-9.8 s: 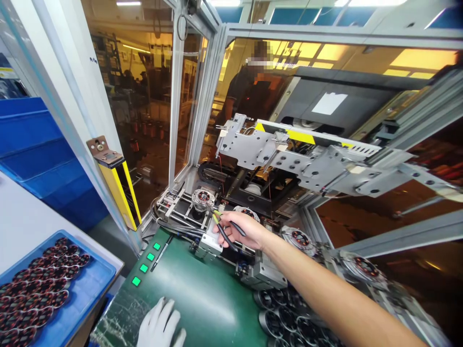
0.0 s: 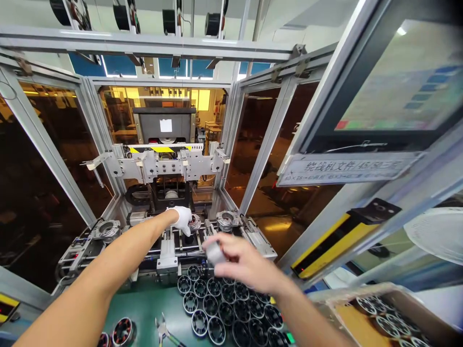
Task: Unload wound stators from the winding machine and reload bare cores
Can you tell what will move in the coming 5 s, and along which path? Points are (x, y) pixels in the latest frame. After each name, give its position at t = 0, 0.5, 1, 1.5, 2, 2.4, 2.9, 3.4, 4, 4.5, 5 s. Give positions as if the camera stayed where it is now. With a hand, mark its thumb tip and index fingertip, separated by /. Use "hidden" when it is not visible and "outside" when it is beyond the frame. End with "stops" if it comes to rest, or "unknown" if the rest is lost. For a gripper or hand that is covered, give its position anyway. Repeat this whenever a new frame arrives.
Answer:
copper-wound stator: hidden (193, 221) (180, 211) outside outside outside outside stops
copper-wound stator: (214, 253) (182, 298) (150, 344) outside outside outside stops
bare black stator core: hidden hidden hidden (190, 318) (205, 332) outside outside (108, 232) (110, 232) (106, 231) (104, 235)

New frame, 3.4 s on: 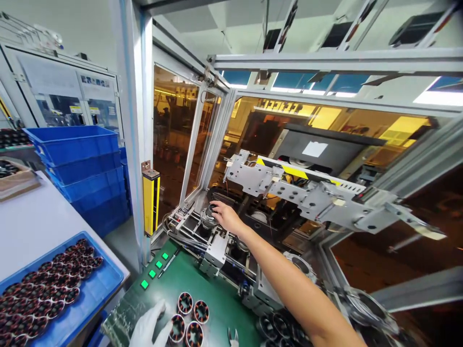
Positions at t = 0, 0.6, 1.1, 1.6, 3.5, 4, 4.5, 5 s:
bare black stator core: hidden hidden hidden outside (247, 227) (245, 229) (254, 231) (254, 231)
right hand: (209, 213)/(210, 213) (206, 213)/(208, 211) (207, 213)/(207, 209) (225, 234)/(226, 214) (246, 232)/(247, 229) (246, 237)/(247, 233) (281, 273)/(276, 255) outside

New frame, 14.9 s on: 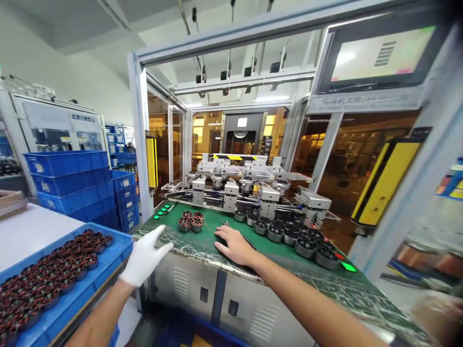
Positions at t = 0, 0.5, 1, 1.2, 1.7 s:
copper-wound stator: (184, 224) (172, 227) (174, 228) (174, 228) (172, 231)
left hand: (169, 246)/(164, 229) (178, 230)/(172, 212) (180, 233)/(180, 223) (180, 234)/(180, 223) (193, 225)/(192, 216)
right hand: (215, 244)/(214, 235) (193, 226)/(191, 215) (189, 242)/(187, 241) (199, 239)/(195, 241) (201, 233)/(203, 231)

